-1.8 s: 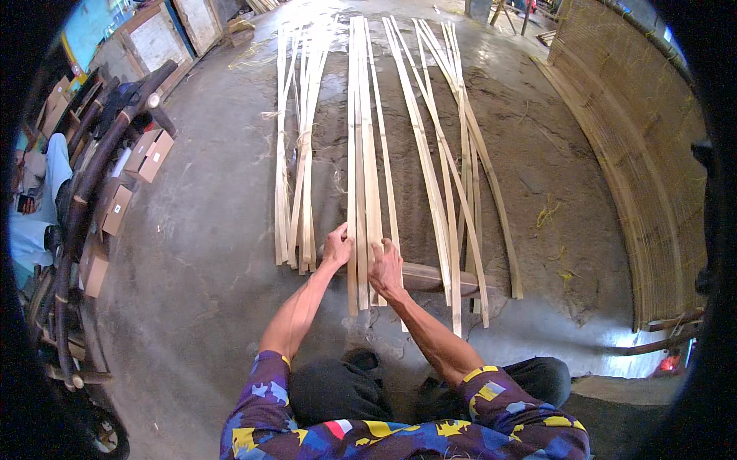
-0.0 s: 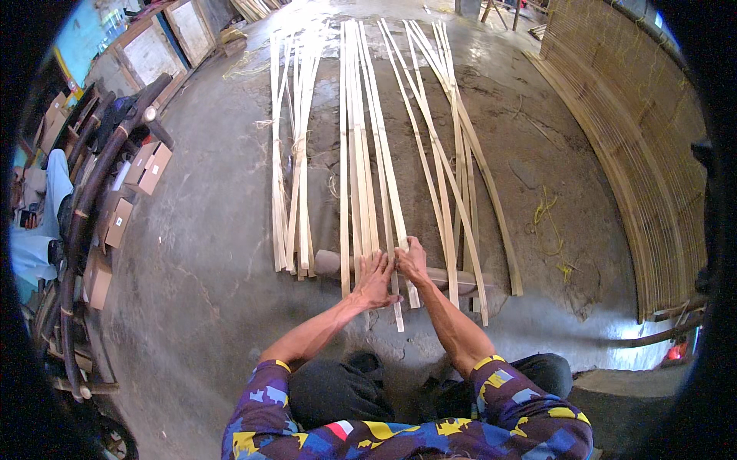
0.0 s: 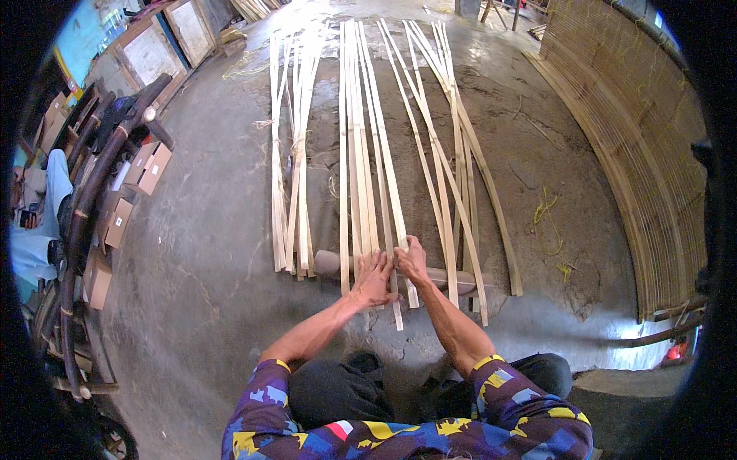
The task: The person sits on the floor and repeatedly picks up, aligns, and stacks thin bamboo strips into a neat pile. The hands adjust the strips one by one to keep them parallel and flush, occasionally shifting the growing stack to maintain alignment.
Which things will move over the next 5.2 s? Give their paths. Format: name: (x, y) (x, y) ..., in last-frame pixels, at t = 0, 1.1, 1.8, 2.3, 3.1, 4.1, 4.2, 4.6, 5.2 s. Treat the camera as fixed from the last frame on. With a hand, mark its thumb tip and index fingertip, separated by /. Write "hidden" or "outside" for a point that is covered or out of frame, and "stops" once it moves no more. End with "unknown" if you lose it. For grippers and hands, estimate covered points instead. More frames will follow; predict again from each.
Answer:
wide pale bamboo strip: (390, 172) (405, 171) (383, 174) (376, 174) (372, 177) (370, 166) stops
left hand: (399, 299)/(391, 257) (393, 291)/(386, 249) (384, 277)/(371, 245) (379, 278)/(371, 247) (380, 295)/(370, 256) (325, 286)/(325, 252) (322, 289)/(323, 253) (371, 250)/(372, 211) (384, 278)/(379, 242)
right hand: (396, 250)/(405, 240) (414, 247)/(409, 245) (390, 241)/(395, 230) (382, 249)/(388, 237) (378, 257)/(384, 241) (442, 283)/(426, 263) (438, 275)/(422, 256) (428, 229)/(427, 217) (435, 236)/(435, 228)

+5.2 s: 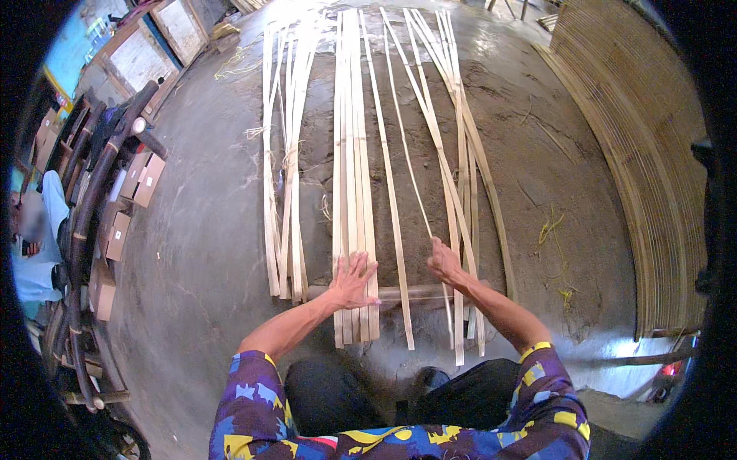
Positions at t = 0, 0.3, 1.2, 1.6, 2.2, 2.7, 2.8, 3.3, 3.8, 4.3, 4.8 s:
thin pale bamboo strip: (389, 178) (389, 178) (376, 186) (375, 186) (367, 191) (363, 196) stops
thin pale bamboo strip: (412, 175) (405, 178) (392, 183) (392, 185) (386, 198) stops
straight pale bamboo strip: (336, 182) (336, 182) (336, 182) (336, 182) (336, 182) (336, 188) (335, 188) (330, 198) (330, 196) (324, 191) (314, 197)
left hand: (378, 302)/(375, 264) (386, 310)/(381, 276) (389, 289)/(381, 257) (381, 276)/(376, 248) (370, 290)/(360, 259) (339, 261)/(337, 253) (338, 261)/(339, 255) (333, 260)/(335, 258) (333, 261)/(336, 257) (328, 262)/(328, 254) (335, 265)/(331, 243)
right hand: (433, 258)/(433, 248) (408, 230)/(412, 204) (404, 252)/(409, 241) (400, 259)/(408, 248) (371, 234)/(374, 225) (345, 253)/(346, 251) (343, 263)/(348, 250) (348, 273)/(355, 255) (341, 280)/(347, 262) (336, 275)/(343, 260) (334, 266)/(340, 247)

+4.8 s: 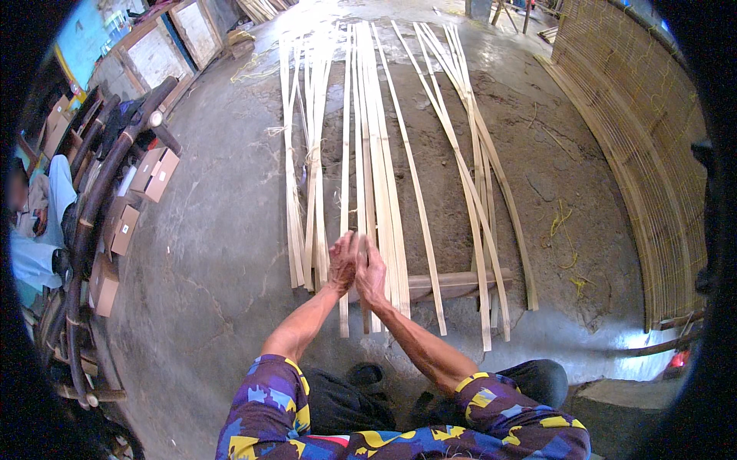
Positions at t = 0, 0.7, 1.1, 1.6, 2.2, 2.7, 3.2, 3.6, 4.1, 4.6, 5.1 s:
left hand: (358, 259)/(355, 235) (371, 260)/(375, 260) (360, 250)/(363, 247) (361, 249)/(364, 238) (371, 255)/(368, 249) (361, 251)/(363, 252) (379, 260)/(373, 252) (368, 259)/(368, 249) (376, 260)/(369, 240) (399, 279)/(397, 253) (410, 304)/(402, 257)
right hand: (361, 255)/(367, 236) (376, 259)/(383, 243) (378, 256)/(385, 238) (371, 263)/(377, 244) (378, 275)/(383, 261) (371, 264)/(380, 247) (384, 264)/(394, 248) (378, 250)/(387, 232) (397, 268)/(403, 253) (413, 258)/(418, 243) (413, 267)/(418, 252)

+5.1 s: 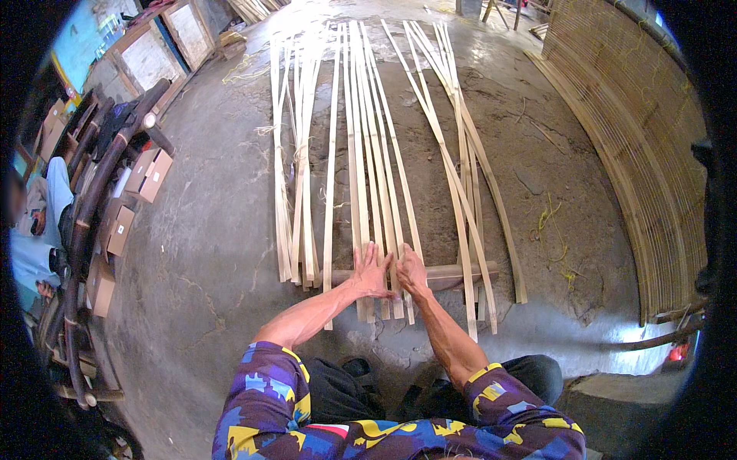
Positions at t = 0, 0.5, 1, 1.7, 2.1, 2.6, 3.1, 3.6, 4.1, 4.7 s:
long curved bamboo strip: (454, 176) (454, 176) (454, 176) (454, 176) (454, 176) (454, 176) (454, 176) (454, 176) (454, 177) (417, 169)
left hand: (397, 298)/(389, 252) (391, 296)/(384, 248) (414, 303)/(406, 258) (411, 314)/(402, 268) (406, 301)/(399, 254) (408, 308)/(402, 259) (413, 304)/(411, 262) (413, 307)/(420, 271) stops
right hand: (400, 261)/(404, 246) (408, 259)/(410, 250) (412, 257)/(415, 248) (421, 251)/(423, 246) (408, 257)/(415, 248) (418, 254)/(422, 239) (406, 240)/(412, 226) (422, 253)/(425, 238) (463, 240)/(468, 233) (428, 221)/(434, 206)

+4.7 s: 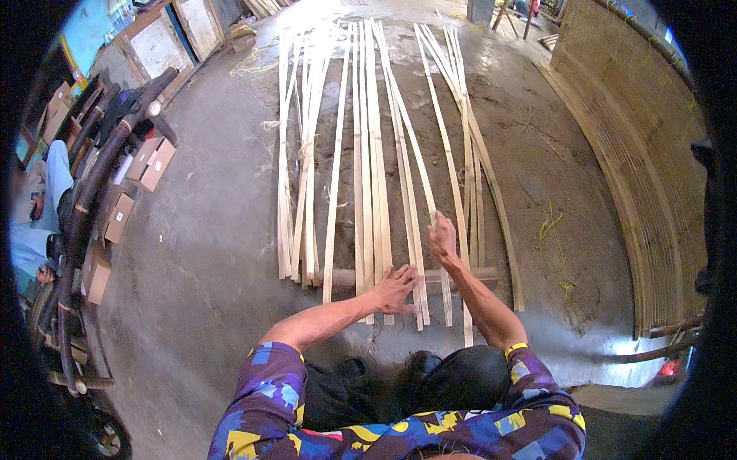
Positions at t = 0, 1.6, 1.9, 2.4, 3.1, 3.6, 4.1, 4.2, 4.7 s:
long curved bamboo strip: (423, 172) (391, 200) (396, 183) (398, 172) (389, 175) stops
left hand: (414, 310)/(419, 276) (391, 296)/(385, 259) (394, 300)/(382, 258) (402, 289)/(391, 250) (393, 292)/(386, 251) (381, 306)/(379, 258) (385, 299)/(383, 259) (384, 297)/(382, 260) (380, 296)/(385, 258)
right hand: (430, 225)/(437, 210) (390, 252)/(397, 234) (400, 244)/(403, 230) (402, 219)/(408, 203) (393, 221)/(400, 210) (383, 235)/(392, 223) (384, 239)/(393, 218) (382, 244)/(389, 223) (386, 226)/(396, 210)

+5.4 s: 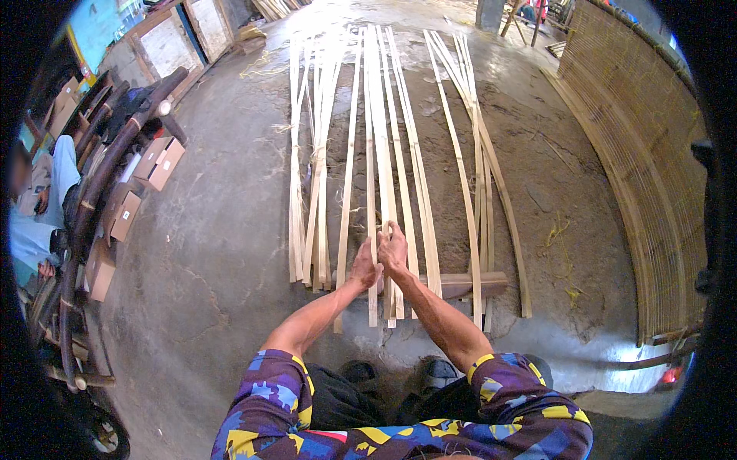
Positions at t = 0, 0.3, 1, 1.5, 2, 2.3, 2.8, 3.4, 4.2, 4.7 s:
tan bamboo strip: (371, 185) (369, 185) (373, 186) (423, 122) (422, 185) (419, 191) stops
flat pale bamboo strip: hidden hidden hidden hidden hidden (406, 183) (438, 173) (441, 182) (440, 185) (442, 193)
left hand: (382, 262)/(372, 235) (377, 260)/(364, 245) (379, 254)/(384, 249) (386, 271)/(372, 244) (415, 308)/(417, 276) (410, 310)/(409, 275) (409, 308)/(408, 272) (413, 309)/(409, 270) (413, 309)/(406, 271) (425, 330)/(438, 296)
right hand: (381, 234)/(392, 222) (374, 237)/(385, 224) (369, 239)/(380, 229) (425, 162)/(431, 155) (419, 246)/(428, 234) (407, 238)/(417, 228) (443, 236)/(450, 224) (419, 271)/(425, 257) (427, 260)/(432, 247) (462, 249)/(470, 235)

